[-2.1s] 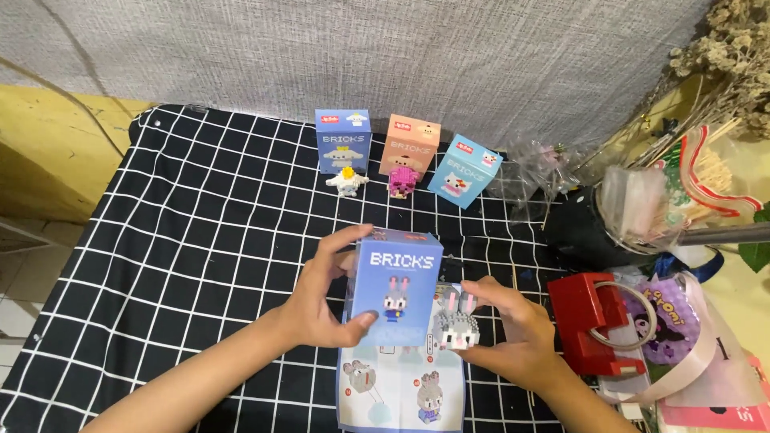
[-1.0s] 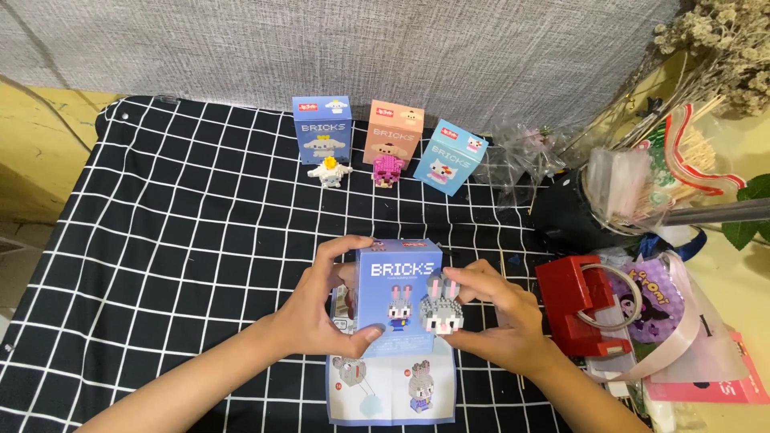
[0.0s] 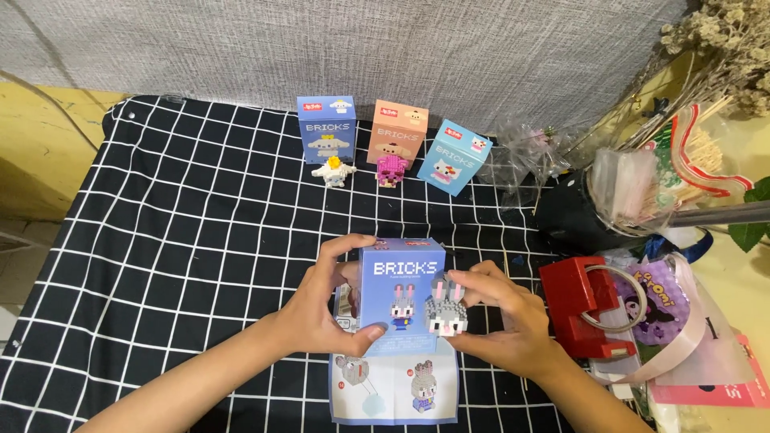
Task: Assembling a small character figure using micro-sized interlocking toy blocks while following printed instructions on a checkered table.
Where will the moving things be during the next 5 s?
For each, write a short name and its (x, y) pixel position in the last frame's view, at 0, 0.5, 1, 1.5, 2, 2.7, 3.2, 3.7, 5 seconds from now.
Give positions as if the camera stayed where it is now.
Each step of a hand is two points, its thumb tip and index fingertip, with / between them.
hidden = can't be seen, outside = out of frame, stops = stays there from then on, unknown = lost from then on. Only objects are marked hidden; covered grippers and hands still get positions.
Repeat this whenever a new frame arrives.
blue BRICKS box with rabbit picture: (401, 295) (401, 296) (401, 296) (401, 296) (399, 296) (251, 153) (265, 164) stops
gray brick rabbit head with pink ears: (446, 310) (447, 310) (445, 311) (445, 311) (445, 311) (443, 297) (441, 306) (426, 337) (448, 363)
left hand: (383, 331)/(370, 245) (383, 332)/(371, 247) (383, 331)/(371, 246) (382, 333)/(371, 246) (381, 331)/(370, 246) (250, 197)/(224, 114) (286, 187)/(245, 121) (419, 329)/(423, 317) (437, 371)/(440, 357)
right hand: (440, 335)/(457, 277) (440, 334)/(459, 278) (442, 334)/(459, 278) (440, 333)/(461, 279) (440, 333)/(459, 279) (449, 315)/(457, 263) (445, 325)/(453, 273) (431, 366)/(436, 316) (441, 370)/(448, 356)

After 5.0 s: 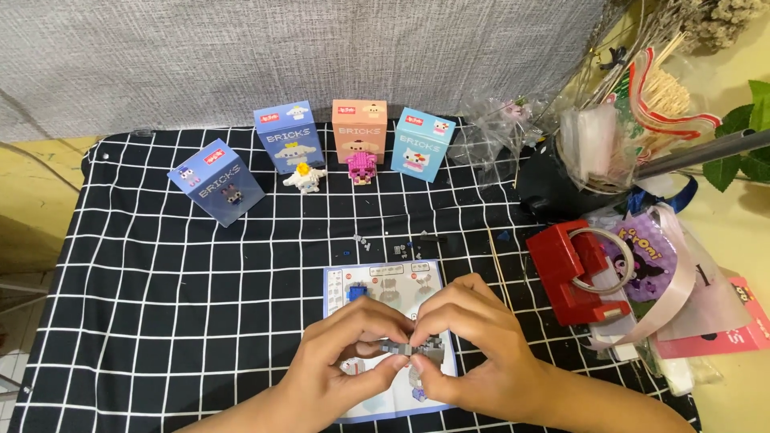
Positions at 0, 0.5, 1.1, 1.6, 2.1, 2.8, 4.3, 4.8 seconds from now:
gray brick rabbit head with pink ears: (416, 350) (416, 352) (413, 327) (412, 356) (415, 372) (411, 333) (368, 331) (372, 332)
left hand: (406, 359)/(407, 345) (404, 362)/(407, 345) (379, 317)/(391, 317) (388, 356)/(376, 360) (391, 369)/(373, 381) (376, 333)/(378, 338) (387, 338)/(382, 339) (376, 327)/(379, 341)
right hand: (413, 358)/(415, 343) (413, 361)/(415, 348) (408, 350)/(398, 309) (413, 378)/(401, 343) (415, 392)/(405, 362) (410, 346)/(405, 324) (392, 351)/(388, 324) (389, 351)/(390, 340)

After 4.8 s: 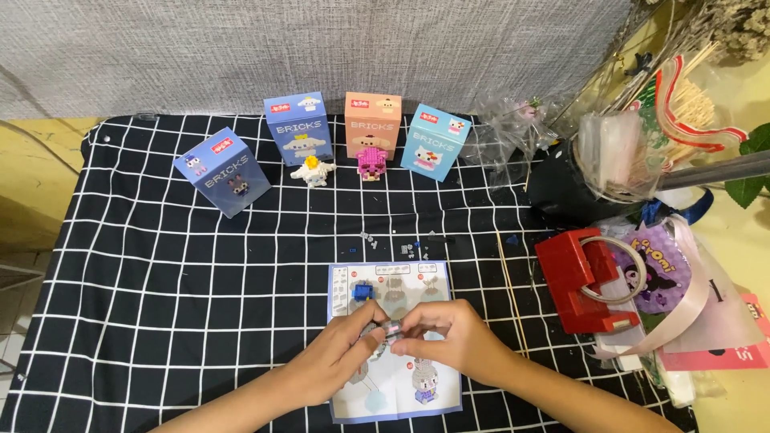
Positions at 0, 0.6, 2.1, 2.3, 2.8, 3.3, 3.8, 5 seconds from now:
gray brick rabbit head with pink ears: (378, 333) (372, 334) (361, 320) (364, 325) (372, 329) (373, 331) (373, 328) (372, 346)
left hand: (383, 328)/(385, 343) (387, 343)/(379, 333) (371, 317)/(370, 324) (368, 316)/(373, 327) (382, 341)/(382, 330) (385, 342)/(383, 332) (384, 336)/(381, 330) (387, 352)/(381, 343)
right hand: (394, 353)/(396, 341) (391, 346)/(388, 339) (398, 336)/(393, 326) (399, 332)/(398, 323) (395, 333)/(393, 328) (395, 334)/(397, 330) (396, 330)/(393, 325) (394, 344)/(402, 343)

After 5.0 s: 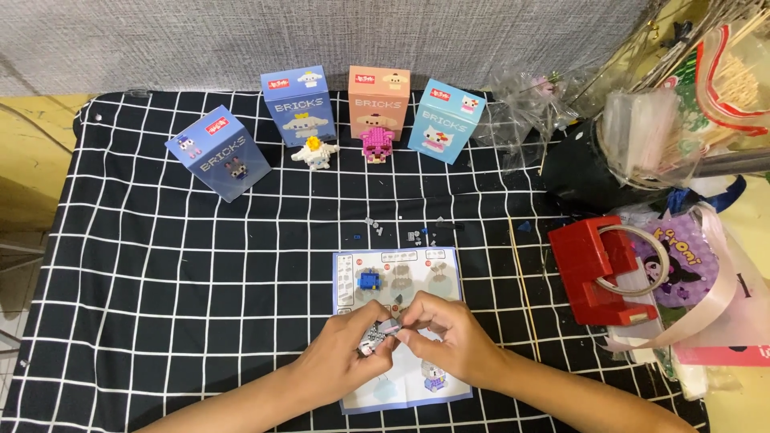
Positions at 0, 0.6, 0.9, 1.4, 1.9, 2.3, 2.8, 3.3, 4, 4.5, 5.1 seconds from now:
gray brick rabbit head with pink ears: (377, 337) (367, 324) (368, 336) (378, 360) (379, 365) (375, 362) (383, 353) (390, 367) stops
left hand: (392, 343)/(386, 334) (380, 326)/(388, 323) (385, 346)/(389, 331) (391, 365)/(393, 346) (391, 370)/(394, 350) (391, 374)/(390, 352) (389, 364)/(390, 344) (397, 363)/(397, 367) (396, 366)/(403, 369) (400, 375)/(403, 363) (401, 388)/(401, 359)
right hand: (399, 335)/(407, 334) (406, 323)/(410, 312) (403, 346)/(400, 317) (409, 361)/(407, 351) (405, 365)/(408, 359) (406, 370)/(408, 356) (398, 380)/(406, 342) (413, 358)/(412, 351) (415, 367)/(410, 357) (420, 363)/(414, 353) (422, 375)/(423, 374)

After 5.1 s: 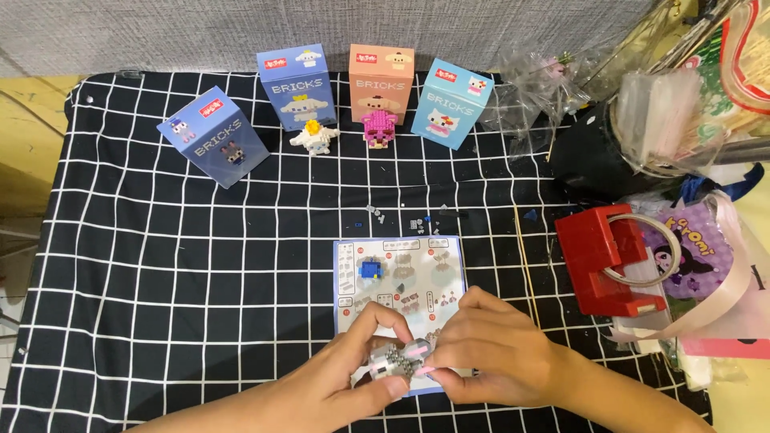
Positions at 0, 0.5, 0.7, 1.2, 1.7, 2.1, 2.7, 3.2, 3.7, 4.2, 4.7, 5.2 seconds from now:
gray brick rabbit head with pink ears: (395, 360) (392, 361) (391, 360) (393, 332) (391, 343) (390, 346) (393, 343) (392, 345) (389, 357) (390, 359) (353, 245) (347, 248)
left hand: (404, 380)/(404, 350) (396, 372)/(410, 343) (395, 369)/(410, 339) (400, 348)/(410, 286) (397, 353)/(411, 287) (400, 355)/(414, 295) (402, 350)/(416, 290) (402, 363)/(411, 305) (406, 382)/(408, 321) (417, 384)/(412, 321) (361, 262)/(353, 230) (353, 255)/(350, 240)
right hand: (426, 368)/(427, 367) (424, 375)/(425, 368) (424, 370)/(426, 365) (423, 328)/(414, 316) (422, 348)/(412, 332) (421, 352)/(412, 341) (421, 349)/(414, 338) (431, 362)/(420, 338) (435, 360)/(430, 344) (434, 358)/(425, 346) (446, 309)/(432, 301) (392, 326)/(387, 310)

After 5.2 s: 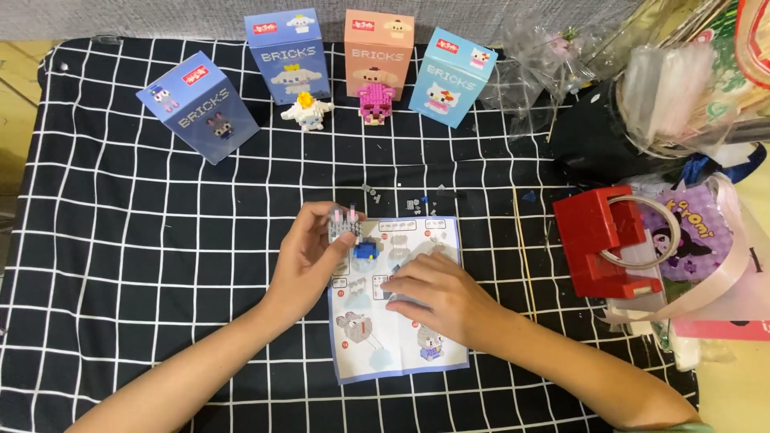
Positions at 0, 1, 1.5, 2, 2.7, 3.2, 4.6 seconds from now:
gray brick rabbit head with pink ears: (344, 227) (370, 310) (380, 325) (375, 329) (387, 311) (383, 314) (380, 326)
tiny gray brick piece: hidden (426, 305) (416, 323) (411, 323) hidden hidden hidden
left hand: (350, 235)/(347, 219) (388, 327)/(385, 291) (391, 337)/(394, 312) (396, 338)/(396, 315) (396, 329)/(404, 298) (384, 321)/(399, 307) (381, 330)/(391, 316)
right hand: (388, 307)/(384, 292) (434, 307)/(429, 301) (430, 338)/(425, 327) (429, 349)/(418, 334) (428, 323)/(418, 305) (427, 328)/(415, 311) (416, 342)/(404, 326)

